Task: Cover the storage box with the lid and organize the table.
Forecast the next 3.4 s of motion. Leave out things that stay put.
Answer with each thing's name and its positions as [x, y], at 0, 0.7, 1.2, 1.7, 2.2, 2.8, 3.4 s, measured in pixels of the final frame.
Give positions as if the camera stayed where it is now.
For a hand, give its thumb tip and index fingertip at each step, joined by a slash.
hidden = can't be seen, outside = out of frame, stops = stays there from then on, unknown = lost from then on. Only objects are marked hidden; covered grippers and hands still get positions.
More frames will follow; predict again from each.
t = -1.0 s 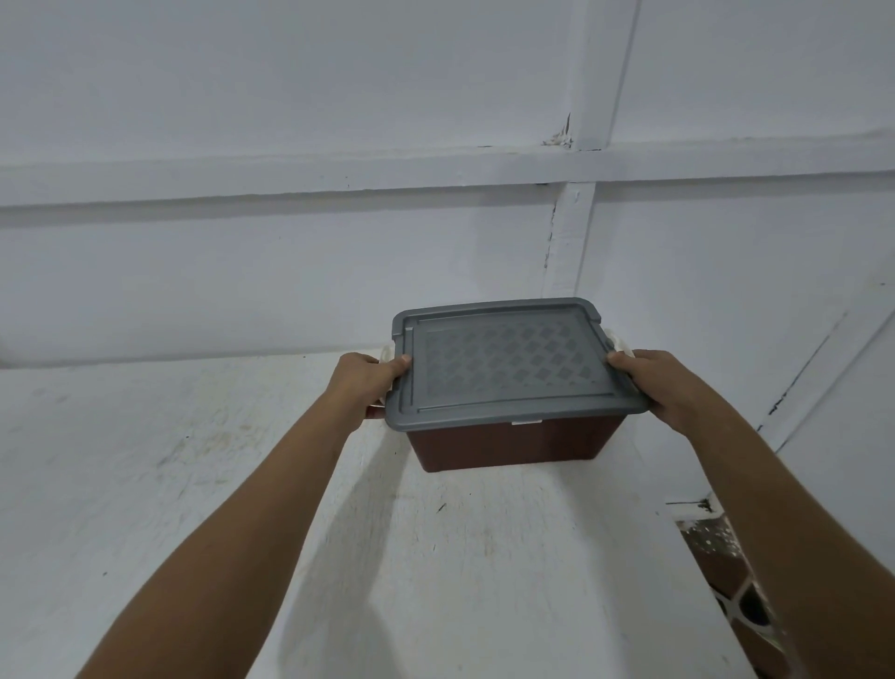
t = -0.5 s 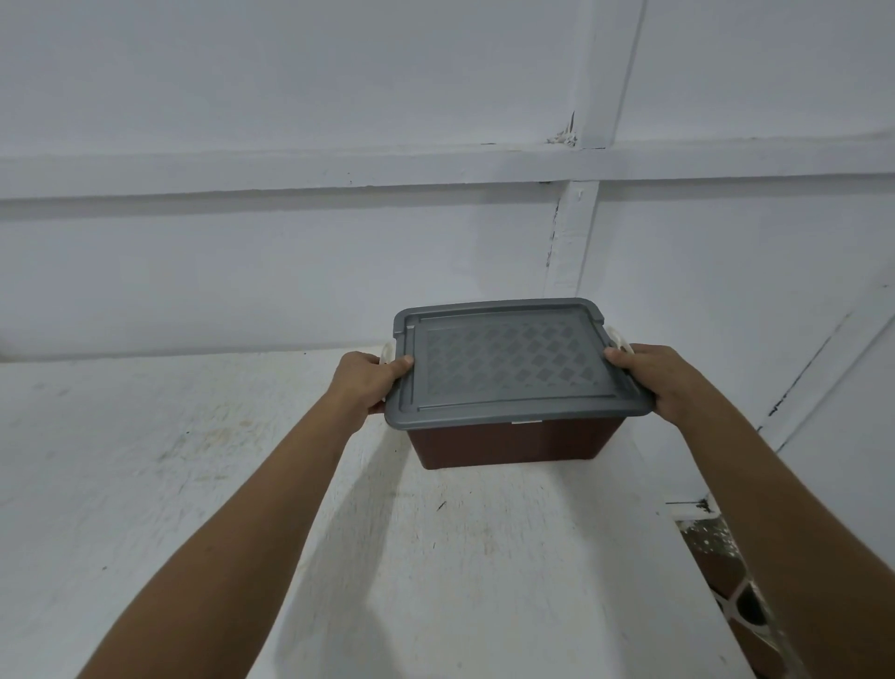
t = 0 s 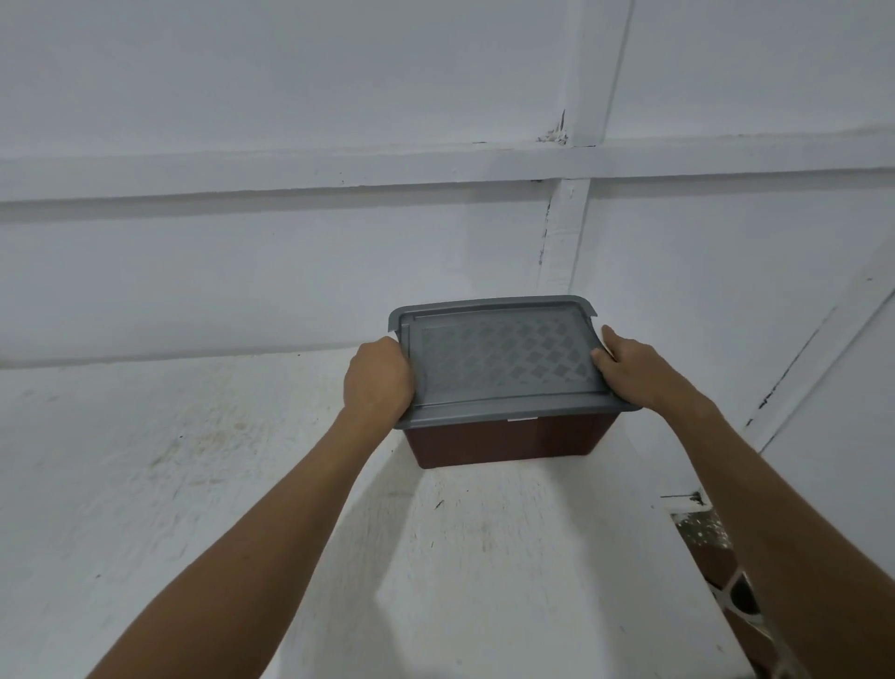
gray plastic lid: [501, 357] [465, 360] [267, 376] [114, 387] [124, 361] [175, 310] [184, 303]
dark red storage box: [508, 437] [473, 439] [277, 457] [129, 472] [141, 440] [187, 375] [194, 367]
left hand: [392, 352]/[394, 372] [397, 364]/[372, 356] [188, 390]/[167, 396] [14, 407]/[25, 410] [37, 418]/[36, 373] [116, 351]/[102, 331] [128, 342]/[114, 321]
right hand: [595, 348]/[600, 336] [547, 358]/[562, 326] [322, 387]/[369, 342] [195, 387]/[221, 377] [168, 415]/[232, 374] [213, 344]/[255, 327] [220, 335]/[262, 318]

